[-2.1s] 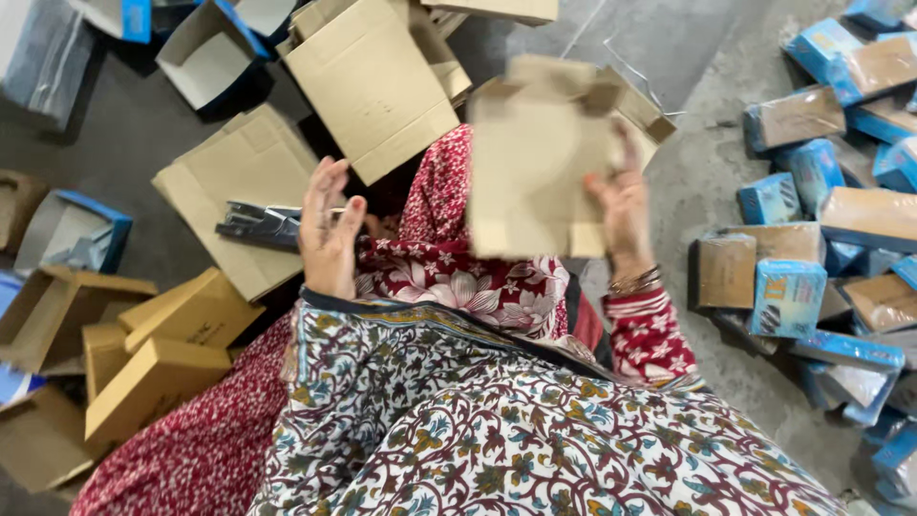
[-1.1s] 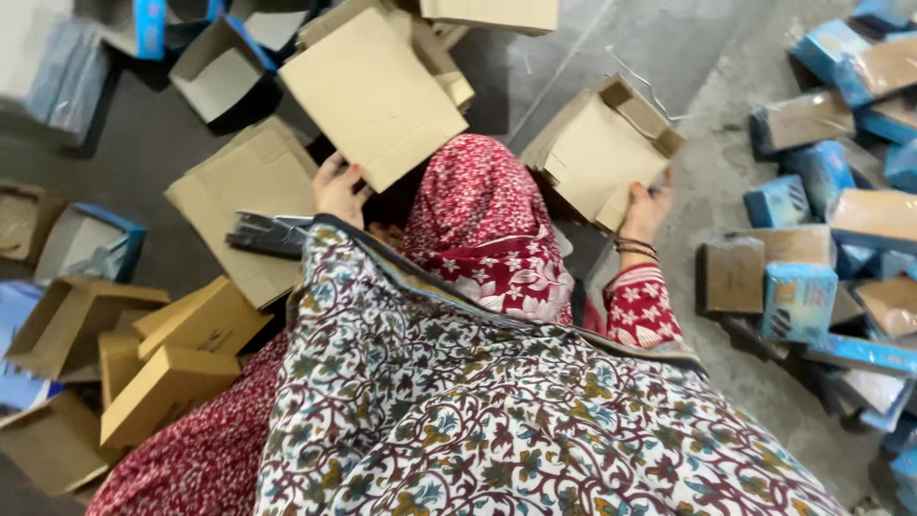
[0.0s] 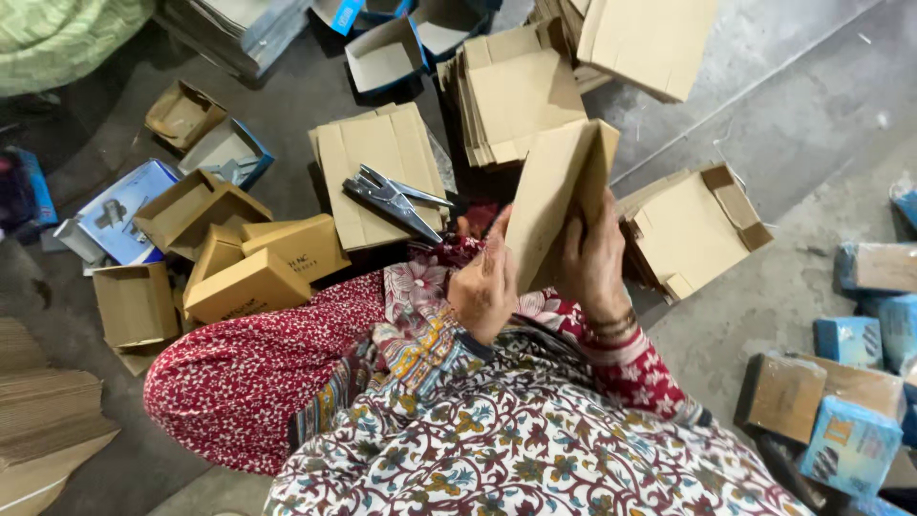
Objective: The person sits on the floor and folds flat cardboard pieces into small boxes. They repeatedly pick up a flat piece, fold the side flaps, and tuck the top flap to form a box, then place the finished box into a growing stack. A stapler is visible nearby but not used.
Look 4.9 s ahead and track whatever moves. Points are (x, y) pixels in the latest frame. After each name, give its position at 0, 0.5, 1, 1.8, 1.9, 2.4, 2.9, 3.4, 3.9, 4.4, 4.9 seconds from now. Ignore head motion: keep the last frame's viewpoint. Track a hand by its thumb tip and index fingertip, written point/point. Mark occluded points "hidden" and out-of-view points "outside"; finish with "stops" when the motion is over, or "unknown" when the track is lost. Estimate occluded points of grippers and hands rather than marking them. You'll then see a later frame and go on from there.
brown cardboard box blank: (559, 201) (494, 266) (508, 276) (491, 154) (474, 175) (500, 271) (508, 293) (608, 228) (687, 227) (710, 220) (710, 220)
brown cardboard box blanks: (648, 40) (648, 40) (648, 40) (648, 40) (648, 40) (648, 40) (648, 40) (648, 40) (648, 40) (648, 40) outside
left hand: (502, 249)/(490, 211) (441, 228)/(441, 217) (446, 245)/(436, 236) (443, 228)/(427, 194) (424, 218)/(405, 194) (444, 223)/(440, 208) (433, 248)/(432, 252) (431, 221)/(428, 183) (438, 218)/(439, 198) (429, 222)/(432, 206) (427, 225)/(430, 210)
right hand: (577, 219)/(597, 185) (549, 243)/(558, 193) (561, 216)/(560, 209) (532, 233)/(533, 221) (497, 278)/(499, 243) (545, 223)/(541, 206) (536, 208)/(538, 210) (668, 236)/(706, 201) (716, 231)/(785, 222) (719, 135)/(747, 118) (687, 45)/(724, 27)

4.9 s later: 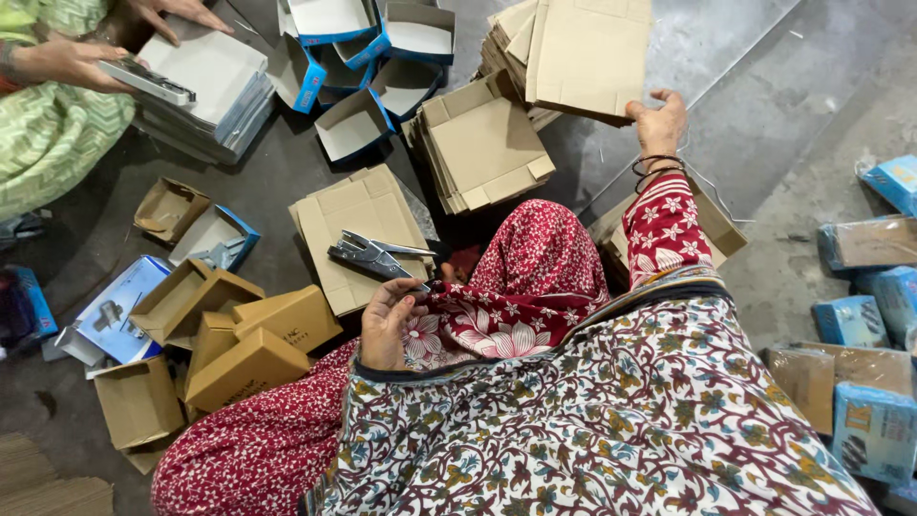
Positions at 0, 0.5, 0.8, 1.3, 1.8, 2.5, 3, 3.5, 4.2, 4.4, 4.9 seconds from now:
brown cardboard box blanks: (587, 54) (513, 73) (398, 256) (388, 346) (417, 393) (373, 355) (334, 404) (339, 455) (391, 441) (371, 338) (391, 386)
left hand: (410, 297)/(411, 282) (400, 273)/(399, 253) (395, 281)/(361, 247) (395, 323)/(367, 283) (361, 304)/(360, 279) (435, 328)/(392, 293) (366, 317)/(356, 296) (381, 316)/(365, 294) (360, 339)/(335, 299) (388, 336)/(354, 283) (391, 324)/(388, 309)
right hand: (624, 92)/(655, 72) (600, 122)/(594, 115) (512, 265)/(496, 237) (485, 275)/(477, 240) (493, 311)/(478, 285) (497, 278)/(510, 238) (478, 307)/(476, 256) (490, 309)/(475, 307) (524, 248)/(520, 237) (555, 247)/(544, 246) (525, 293)/(510, 254)

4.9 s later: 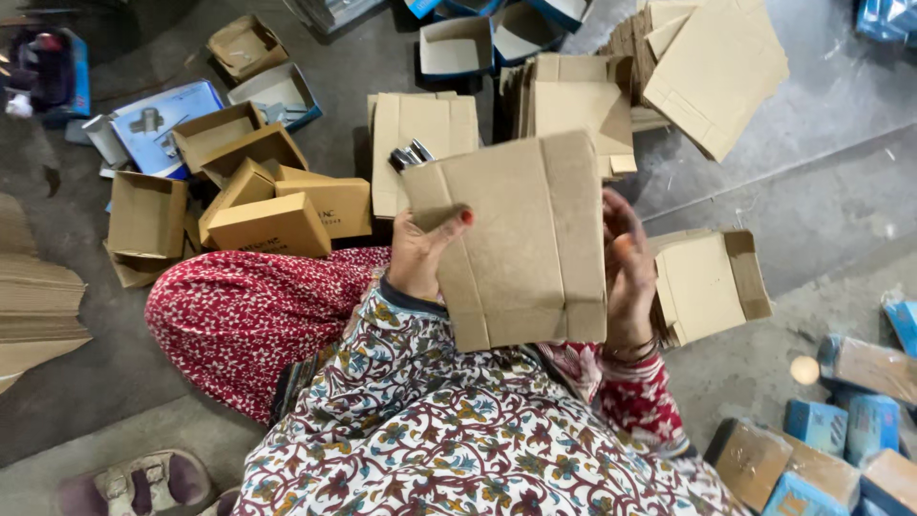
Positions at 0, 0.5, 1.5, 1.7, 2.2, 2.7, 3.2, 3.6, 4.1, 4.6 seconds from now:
brown cardboard box blanks: (512, 241) (517, 283) (520, 310) (518, 300) (509, 292) (518, 305) (513, 302) (483, 298) (698, 278) (683, 286)
left hand: (461, 221)/(461, 208) (489, 231)/(478, 198) (484, 210)/(498, 199) (474, 213)/(484, 204) (466, 216)/(474, 197) (477, 241)/(490, 218) (486, 244)/(489, 234) (487, 227)/(511, 214) (492, 184)/(496, 159) (479, 196)/(487, 181)
right hand: (608, 242)/(604, 203) (598, 253)/(599, 247) (596, 248)/(592, 233) (589, 234)/(592, 217) (591, 242)/(596, 229) (585, 243)/(581, 230) (569, 242)/(562, 227) (571, 247)/(582, 212) (742, 291)/(796, 282) (712, 286)/(777, 302)

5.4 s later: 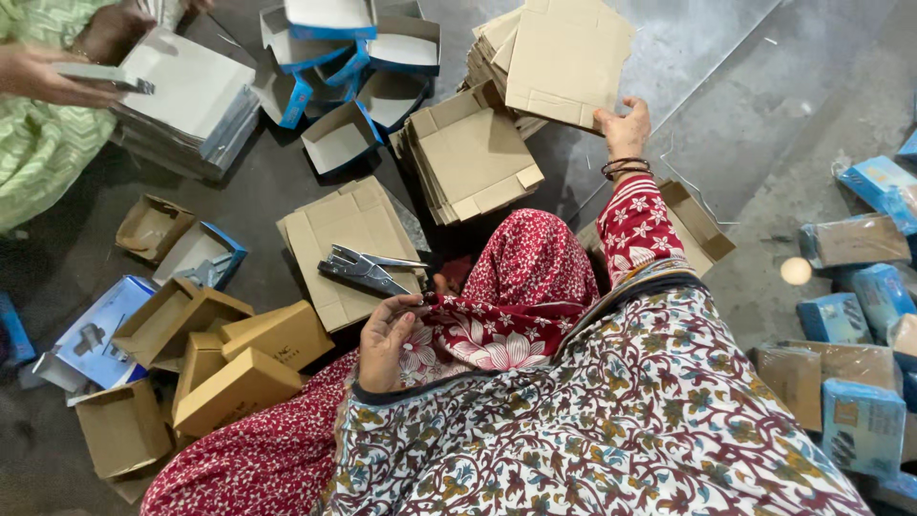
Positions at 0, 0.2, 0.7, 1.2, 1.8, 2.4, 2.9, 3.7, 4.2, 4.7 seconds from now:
brown cardboard box blanks: (569, 60) (564, 48) (499, 88) (417, 351) (467, 380) (466, 373) (416, 411) (393, 461) (427, 370) (387, 344)
left hand: (410, 314)/(412, 298) (412, 310)/(414, 295) (396, 303)/(396, 284) (414, 322)/(392, 294) (483, 339)/(475, 320) (479, 336)/(455, 317) (435, 331)/(416, 300) (411, 337)/(392, 341) (365, 326)/(348, 275) (368, 317)/(360, 305)
right hand: (589, 98)/(627, 81) (591, 88)/(631, 67) (575, 130)/(572, 110) (506, 287)/(498, 233) (550, 321)/(540, 304) (538, 291)/(558, 245) (525, 309)/(534, 243) (511, 296)/(510, 291) (548, 237)/(545, 222) (498, 319)/(489, 287)

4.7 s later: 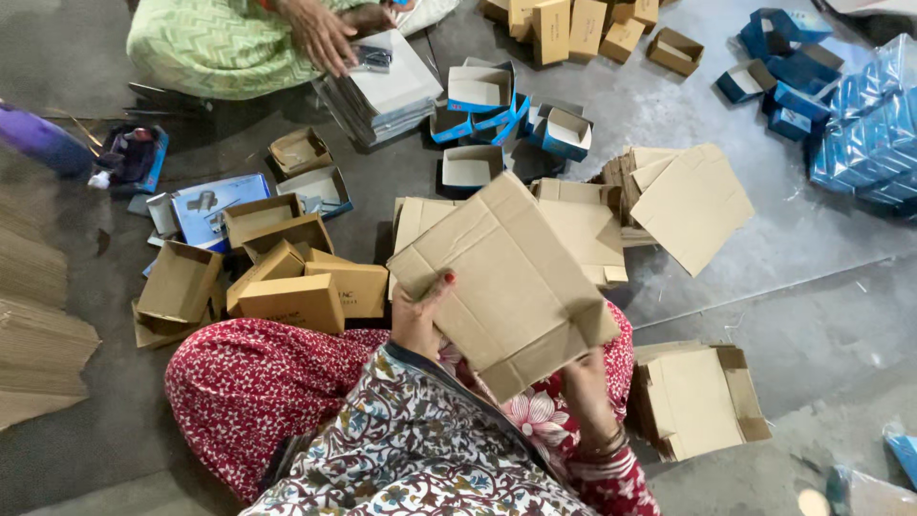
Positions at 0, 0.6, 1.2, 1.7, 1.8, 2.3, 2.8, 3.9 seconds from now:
brown cardboard box blanks: (502, 284) (508, 361) (526, 378) (519, 381) (520, 382) (518, 377) (518, 382) (603, 351)
left hand: (451, 284)/(447, 272) (474, 299)/(469, 271) (494, 319)/(482, 312) (490, 293)/(503, 287) (486, 301)/(497, 295) (481, 311)/(485, 287) (488, 322)/(497, 310) (510, 324)/(522, 279)
right hand: (550, 348)/(553, 321) (573, 320)/(573, 319) (570, 324)/(576, 295) (580, 332)/(584, 321) (582, 325)/(587, 311) (583, 330)/(591, 318) (577, 338)/(568, 321) (644, 366)/(670, 329)

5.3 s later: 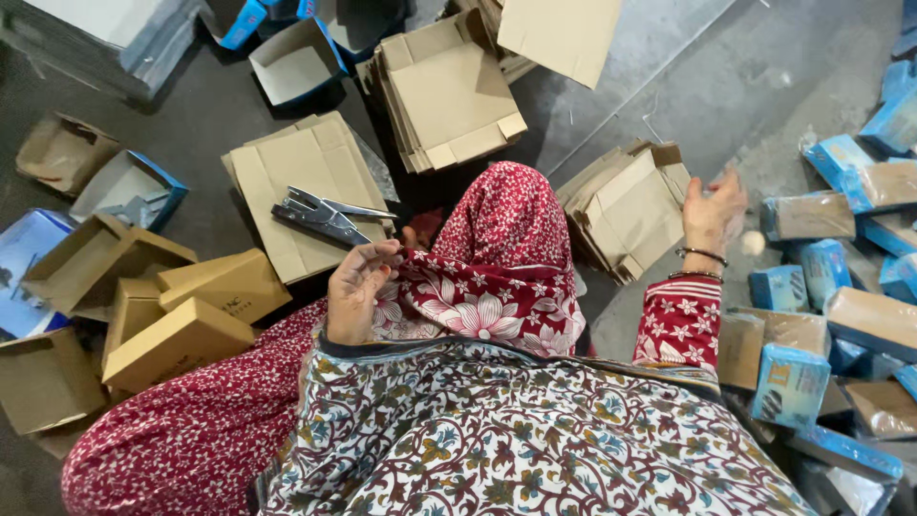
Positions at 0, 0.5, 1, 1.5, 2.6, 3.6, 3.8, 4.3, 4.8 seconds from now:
brown cardboard box blanks: (559, 32) outside (416, 75) (383, 324) (506, 314) (523, 355) (513, 319) (492, 338) (463, 355)
left hand: (388, 269)/(391, 250) (388, 270)/(391, 251) (367, 235)/(361, 214) (388, 270)/(380, 250) (486, 257)/(451, 216) (502, 292)/(496, 268) (496, 286)/(476, 241) (466, 292)/(449, 250) (461, 305)/(437, 262)
right hand: (685, 174)/(717, 168) (591, 23)/(598, 13) (528, 127)/(525, 87) (480, 231)/(473, 199) (557, 238)/(577, 193) (600, 280)/(599, 252) (589, 251)/(590, 230) (569, 231)/(590, 183) (518, 228)/(536, 185)

